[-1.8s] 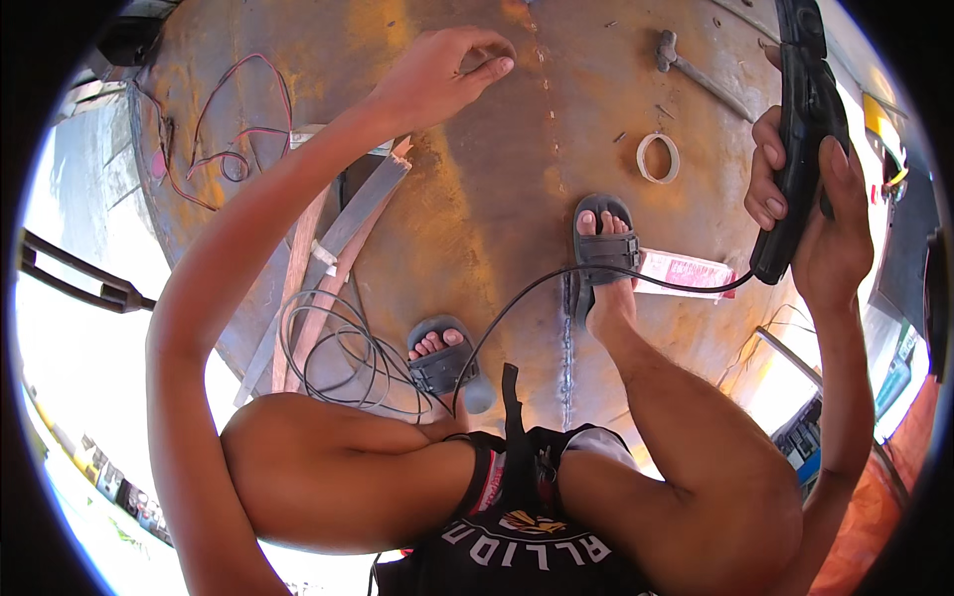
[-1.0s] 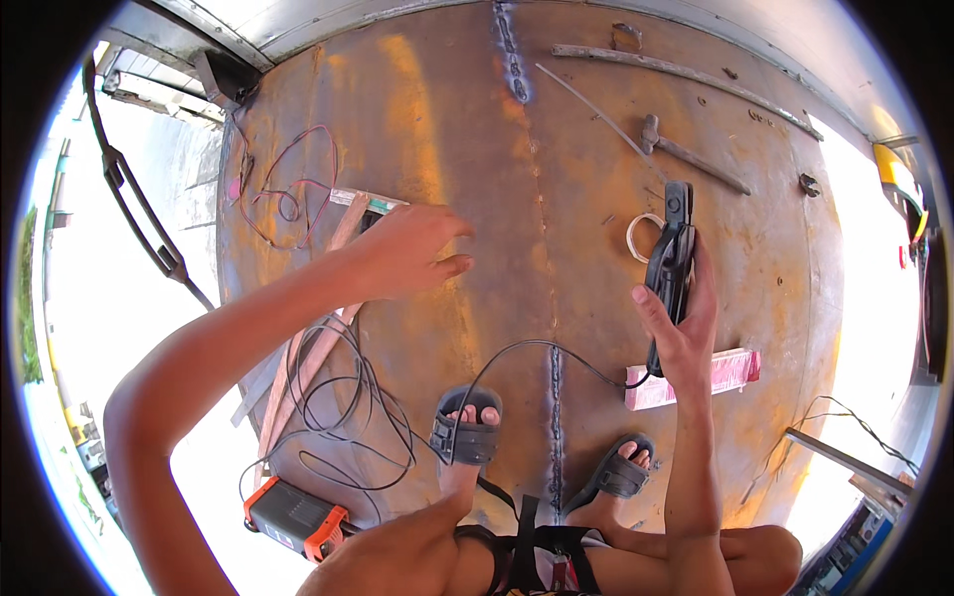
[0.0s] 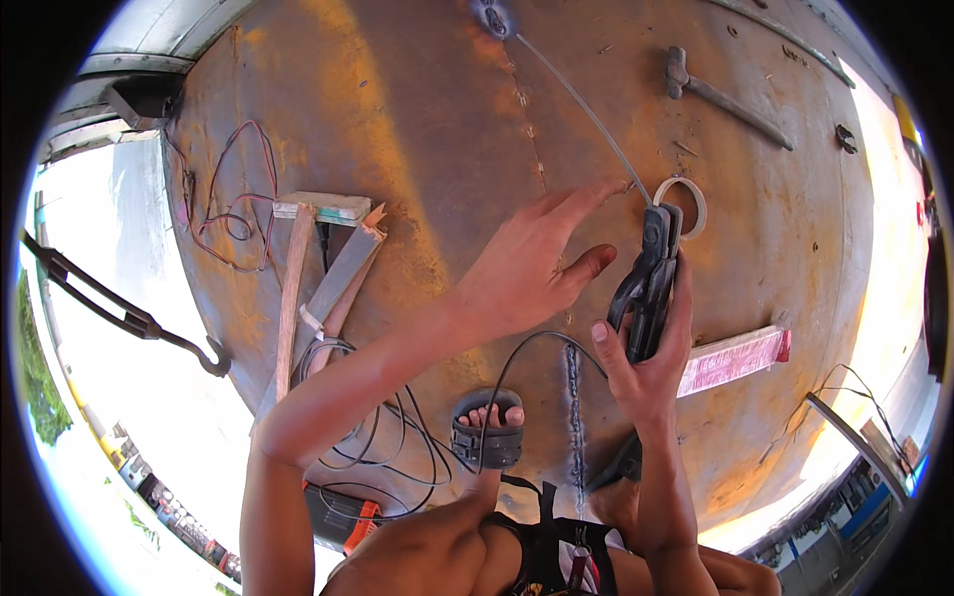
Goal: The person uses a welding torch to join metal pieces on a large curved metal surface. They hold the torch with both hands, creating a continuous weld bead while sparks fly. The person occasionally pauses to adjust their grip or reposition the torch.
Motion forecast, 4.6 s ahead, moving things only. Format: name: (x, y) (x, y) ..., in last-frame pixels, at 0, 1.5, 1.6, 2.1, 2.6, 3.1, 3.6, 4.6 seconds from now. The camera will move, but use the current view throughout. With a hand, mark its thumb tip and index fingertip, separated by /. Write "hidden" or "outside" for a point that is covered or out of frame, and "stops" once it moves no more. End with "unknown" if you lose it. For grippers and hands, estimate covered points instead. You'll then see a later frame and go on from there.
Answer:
black welding electrode holder with rod: (651, 283) (625, 241) stops
left hand: (613, 255)/(618, 181) (569, 250)/(597, 198) (570, 249)/(601, 196) (569, 250)/(601, 200) (572, 250)/(604, 204) (570, 251)/(605, 204) (572, 252)/(602, 202) (569, 256)/(608, 219)
right hand: (592, 323)/(675, 248) (572, 285)/(648, 210) stops

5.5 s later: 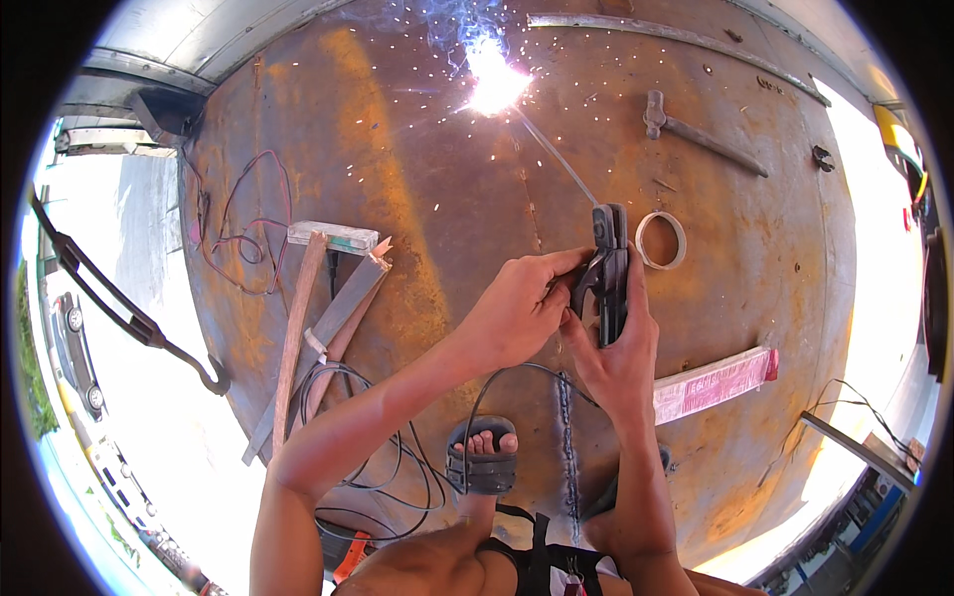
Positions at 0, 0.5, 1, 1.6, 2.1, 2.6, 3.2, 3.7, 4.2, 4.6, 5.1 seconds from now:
black welding electrode holder with rod: (610, 273) (616, 275) (627, 288) (607, 275) (606, 273) (606, 272) (608, 273) (631, 277) (601, 272) stops
left hand: (559, 286)/(593, 253) (571, 285)/(596, 259) (578, 305)/(594, 271) (550, 303)/(576, 267) (552, 297)/(575, 260) (553, 297)/(576, 261) (558, 297)/(578, 259) (571, 307)/(545, 241) (566, 314)/(520, 235) (579, 311)/(526, 237) (570, 310)/(521, 236)
right hand: (562, 313)/(629, 244) (565, 313)/(638, 244) (579, 330)/(651, 257) (565, 320)/(631, 242) (562, 317)/(627, 239) (563, 316)/(629, 238) (566, 313)/(630, 240) (583, 314)/(654, 250) (556, 319)/(627, 235) stops

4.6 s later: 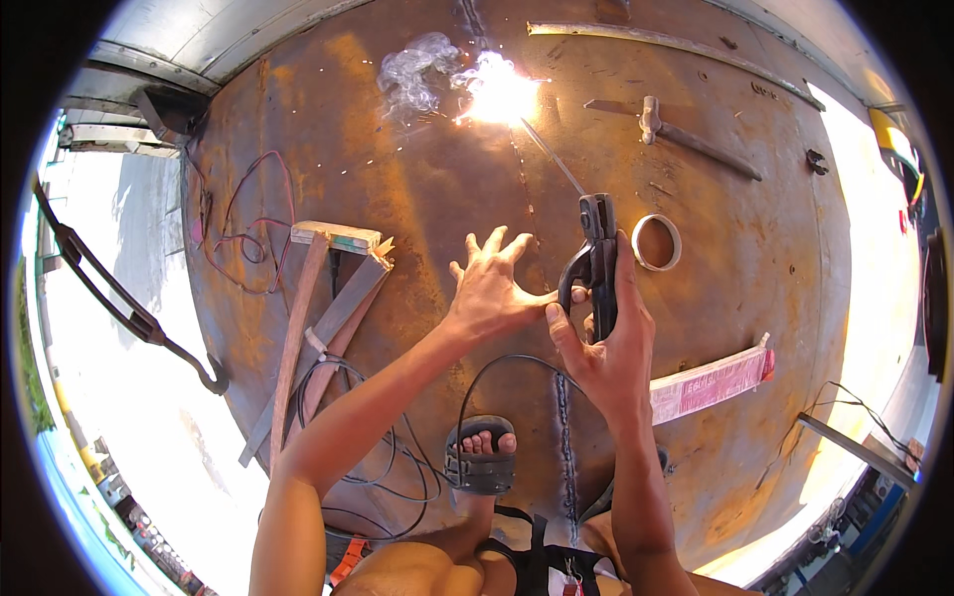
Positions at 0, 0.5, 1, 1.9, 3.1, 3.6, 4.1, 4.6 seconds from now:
left hand: (576, 310)/(524, 239) (567, 309)/(519, 238) (562, 307)/(521, 240) (566, 309)/(518, 242) (548, 311)/(522, 243) (557, 310)/(520, 245) (555, 307)/(523, 242) (562, 312)/(522, 245)

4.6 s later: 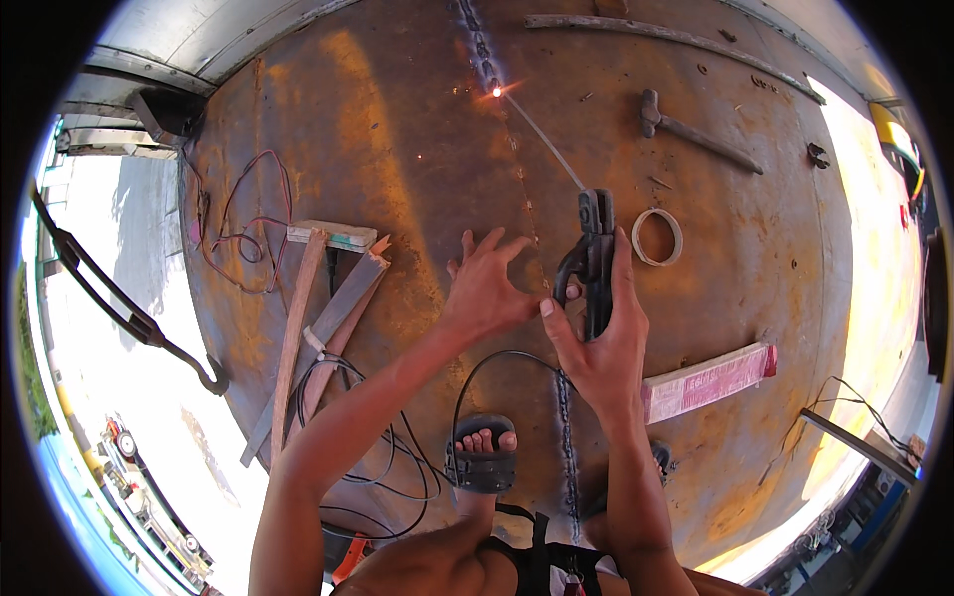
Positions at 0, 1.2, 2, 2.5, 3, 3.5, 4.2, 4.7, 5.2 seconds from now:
left hand: (563, 309)/(522, 241) (554, 303)/(517, 241) (553, 312)/(523, 249) (554, 309)/(523, 246) (542, 309)/(523, 247) (543, 309)/(523, 246) (564, 309)/(520, 245) stops

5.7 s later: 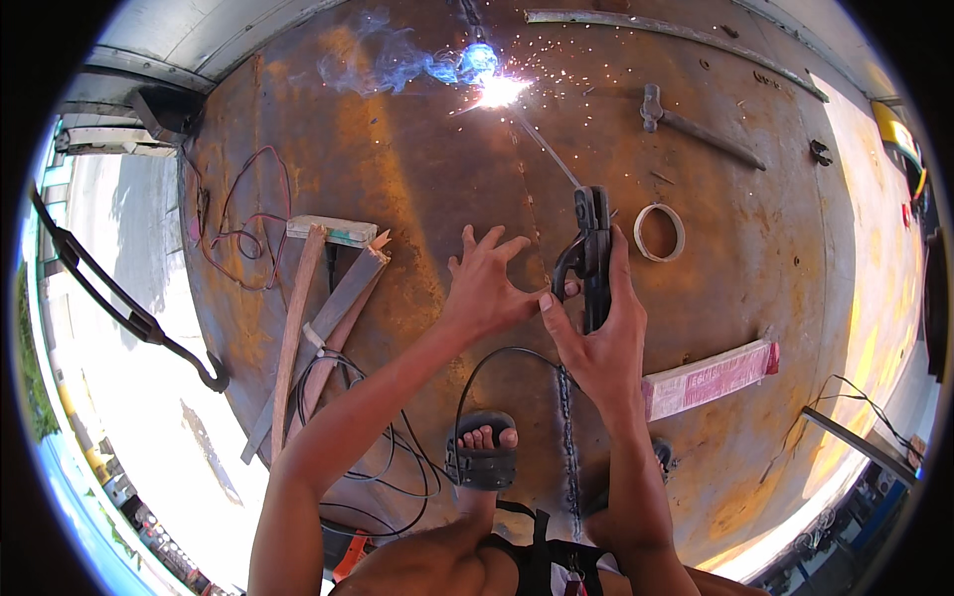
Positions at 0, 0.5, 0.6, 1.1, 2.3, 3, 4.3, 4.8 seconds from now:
black welding electrode holder with rod: (593, 258) (592, 257) (591, 258) (592, 258) (534, 269) (445, 333) (470, 318) (499, 340)
hammer: (698, 133) (698, 133) (698, 133) (698, 133) (698, 133) (624, 120) (578, 163) (664, 166)
left hand: (562, 302)/(520, 242) (559, 303)/(520, 242) (561, 303)/(520, 243) (564, 304)/(521, 241) (555, 287)/(555, 267) (468, 354)/(465, 332) (483, 342)/(481, 320) (509, 347)/(520, 343)
right hand: (545, 300)/(613, 227) (551, 294)/(613, 225) (550, 295)/(613, 226) (552, 296)/(613, 226) (543, 323)/(591, 227) (645, 152)/(654, 160) (576, 163)/(592, 180) (664, 184)/(682, 179)

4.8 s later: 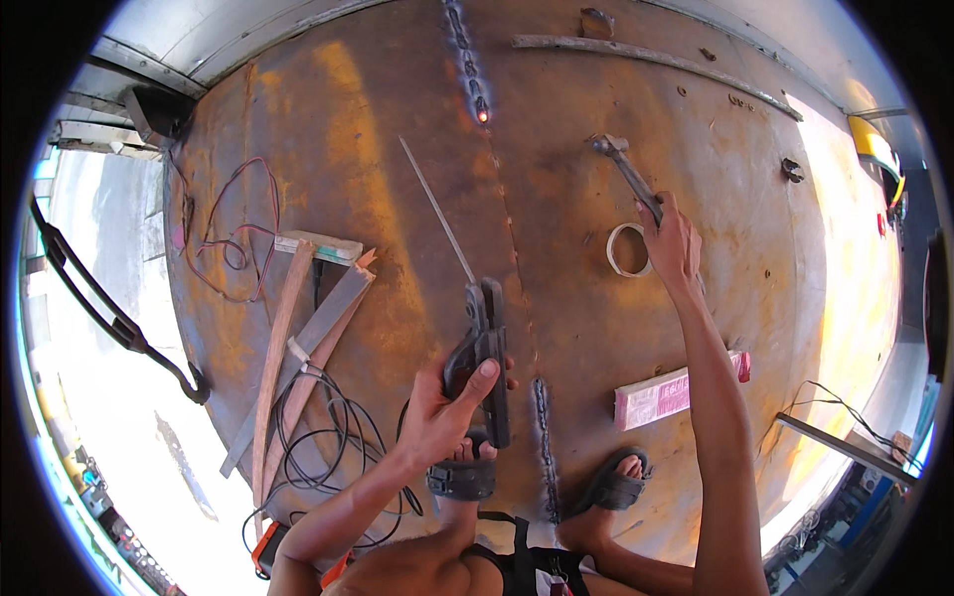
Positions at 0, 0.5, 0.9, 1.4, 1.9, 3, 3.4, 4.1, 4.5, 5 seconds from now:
black welding electrode holder with rod: (484, 355) (536, 333) (578, 293) (560, 286) (554, 278) (553, 279) (553, 279) (565, 287) (562, 280) (557, 276)
hammer: (641, 191) (646, 212) stops
left hand: (494, 361)/(503, 357) (530, 335)/(529, 316) (543, 291)/(525, 249) (521, 311)/(497, 254) (518, 303)/(494, 257) (519, 303)/(495, 260) (518, 303)/(495, 259) (533, 312)/(500, 263) (522, 306)/(498, 262) (518, 304)/(498, 261)
right hand: (641, 206)/(658, 202) (573, 316)/(563, 301) (554, 316)/(595, 268) (522, 325)/(587, 254) (520, 313)/(584, 245) (515, 316)/(578, 249) (515, 316)/(577, 248) (521, 328)/(591, 254) (515, 321)/(587, 248) (512, 317)/(580, 244)

